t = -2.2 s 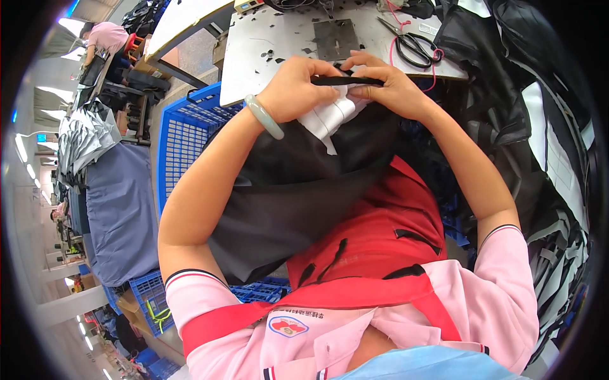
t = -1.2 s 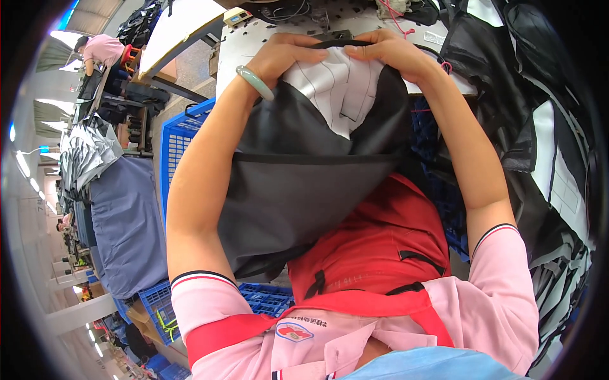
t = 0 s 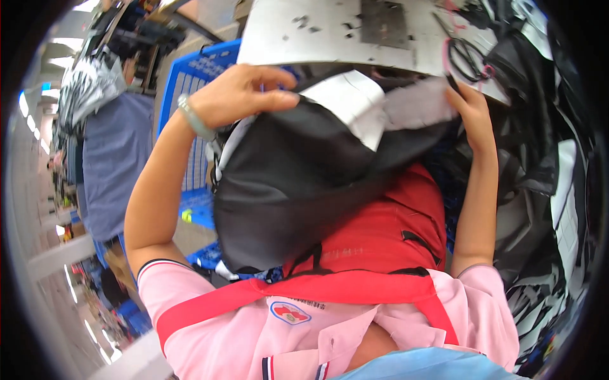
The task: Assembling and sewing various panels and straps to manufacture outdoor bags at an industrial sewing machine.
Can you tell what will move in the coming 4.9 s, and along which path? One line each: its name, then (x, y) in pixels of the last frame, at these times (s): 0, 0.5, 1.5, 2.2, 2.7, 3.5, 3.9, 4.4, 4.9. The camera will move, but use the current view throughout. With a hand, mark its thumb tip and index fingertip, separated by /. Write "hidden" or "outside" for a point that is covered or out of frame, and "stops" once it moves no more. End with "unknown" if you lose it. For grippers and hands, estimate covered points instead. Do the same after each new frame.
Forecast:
black bag shell with white trim and straps: (314, 161) (304, 202) (349, 180) (364, 211) (366, 212) (354, 172) (329, 203) (343, 185) (366, 227)
black bag shell with white trim and straps: hidden (223, 159) (223, 159) (223, 159) (223, 159) (218, 142) (195, 161) (201, 152) (188, 268)
left hand: (294, 100)/(290, 91) (415, 231)/(419, 214) (292, 194)/(293, 179) (337, 203)/(333, 192) (336, 205)/(334, 189) (259, 120)/(259, 115) (274, 207)/(261, 200) (262, 190)/(262, 186) (315, 343)/(291, 329)
right hand: (449, 91)/(445, 87) (371, 174)/(364, 164) (431, 157)/(427, 152) (325, 196)/(314, 187) (330, 192)/(316, 185) (349, 212)/(344, 200) (312, 129)/(274, 118) (376, 161)/(346, 147) (459, 244)/(449, 228)

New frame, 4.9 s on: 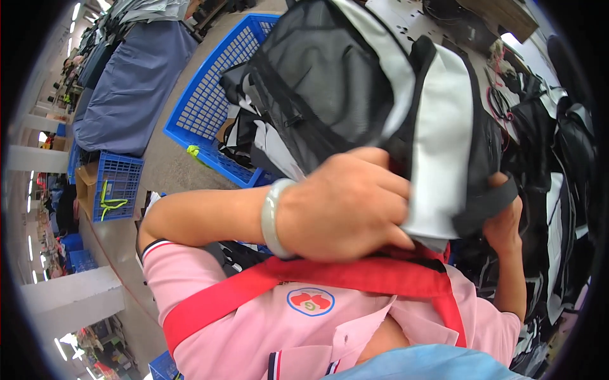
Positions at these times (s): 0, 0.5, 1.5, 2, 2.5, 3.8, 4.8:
black bag shell with white trim and straps: (449, 142) (546, 155) (459, 152) (454, 146) (454, 149) (450, 172) (583, 199)
black bag shell with white trim and straps: (324, 85) (433, 133) (366, 93) (365, 92) (368, 96) (334, 82) (334, 82)
left hand: (397, 249)/(376, 224) (489, 314)/(487, 298) (464, 62)/(460, 61) (460, 48)/(458, 46) (457, 42)/(456, 40) (433, 153)/(451, 107) unknown
right hand: (484, 208)/(483, 185) (528, 248)/(502, 216) (483, 72)/(478, 76) (479, 58)/(475, 60) (477, 55)/(474, 57) (442, 232)/(481, 193) unknown

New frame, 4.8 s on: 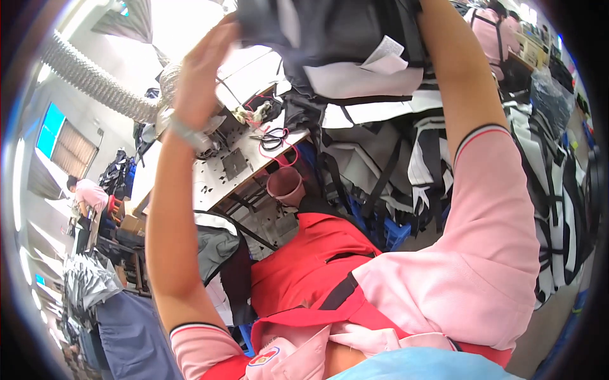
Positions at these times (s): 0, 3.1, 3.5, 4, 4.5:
black bag shell with white trim and straps: (221, 261) (221, 261) (249, 259) (279, 252) (280, 248)
left hand: (232, 39)/(232, 23) (219, 302)/(195, 285) (303, 258)/(300, 257) (340, 245)/(338, 243) (273, 235)/(278, 236)

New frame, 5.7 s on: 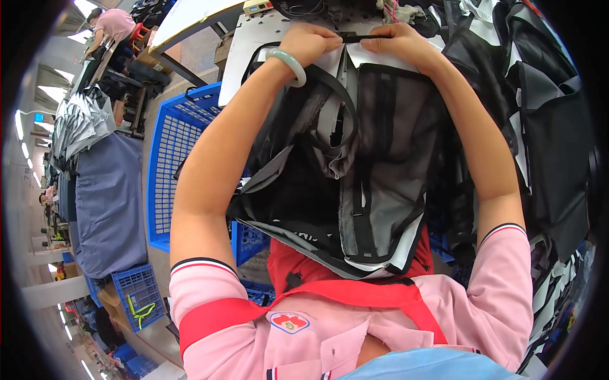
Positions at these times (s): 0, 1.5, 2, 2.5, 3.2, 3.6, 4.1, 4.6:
black bag shell with white trim and straps: (343, 161) (304, 145) (332, 185) (372, 168) (395, 265) (419, 181) (409, 149) (406, 133)
black bag shell with white trim and straps: (208, 173) (208, 173) (208, 173) (208, 171) (186, 226) (213, 150) (249, 143) (252, 137)
left hand: (339, 42)/(337, 41) (412, 148)/(414, 143) (272, 152)/(269, 134) (236, 186)/(237, 184) (302, 285)/(302, 274) (365, 88)/(364, 89) (337, 48)/(336, 44) (339, 38)/(332, 33)
right hand: (363, 43)/(368, 47) (405, 58)/(398, 41) (371, 134)/(346, 118) (500, 154)/(489, 133) (342, 270)/(350, 214) (406, 102)/(409, 95) (373, 51)/(379, 52) (368, 37)/(364, 40)

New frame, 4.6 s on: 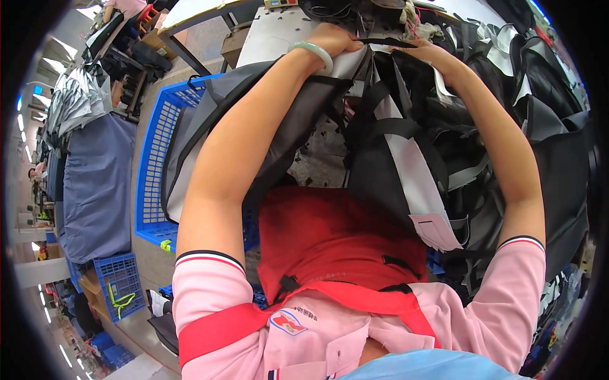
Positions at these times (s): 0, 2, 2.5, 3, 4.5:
black bag shell with white trim and straps: (414, 147) (394, 189) hidden hidden hidden
black bag shell with white trim and straps: (257, 133) (208, 183) (214, 255) (223, 263) (278, 214)
left hand: (362, 46)/(355, 40) (331, 161)/(330, 156) (276, 297)/(282, 298) (273, 303)/(279, 305) (264, 253)/(255, 224)
right hand: (392, 50)/(386, 52) (421, 109)/(414, 96) unknown

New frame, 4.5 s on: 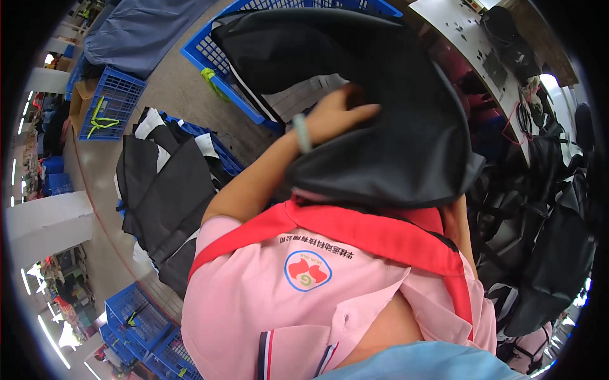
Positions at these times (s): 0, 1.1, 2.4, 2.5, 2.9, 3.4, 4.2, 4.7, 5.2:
black bag shell with white trim and straps: (371, 104) (398, 88) (473, 136) (478, 131) (481, 107) (471, 102) (473, 103) (436, 109) (427, 117)
left hand: (372, 109)/(362, 90) (352, 48)/(367, 31) (468, 119)/(462, 113) (472, 111)/(469, 107) (507, 73)/(503, 70) (505, 64)/(501, 60) (504, 55)/(501, 51) (469, 193)/(472, 193) (357, 49)/(361, 38)
right hand: (449, 173)/(444, 164) (468, 181)/(477, 163) (477, 132)/(475, 122) (484, 127)/(483, 119) (518, 87)/(517, 93) (513, 76)/(512, 82) (521, 75)/(518, 75) (485, 86)/(478, 71) (492, 133)/(493, 115)

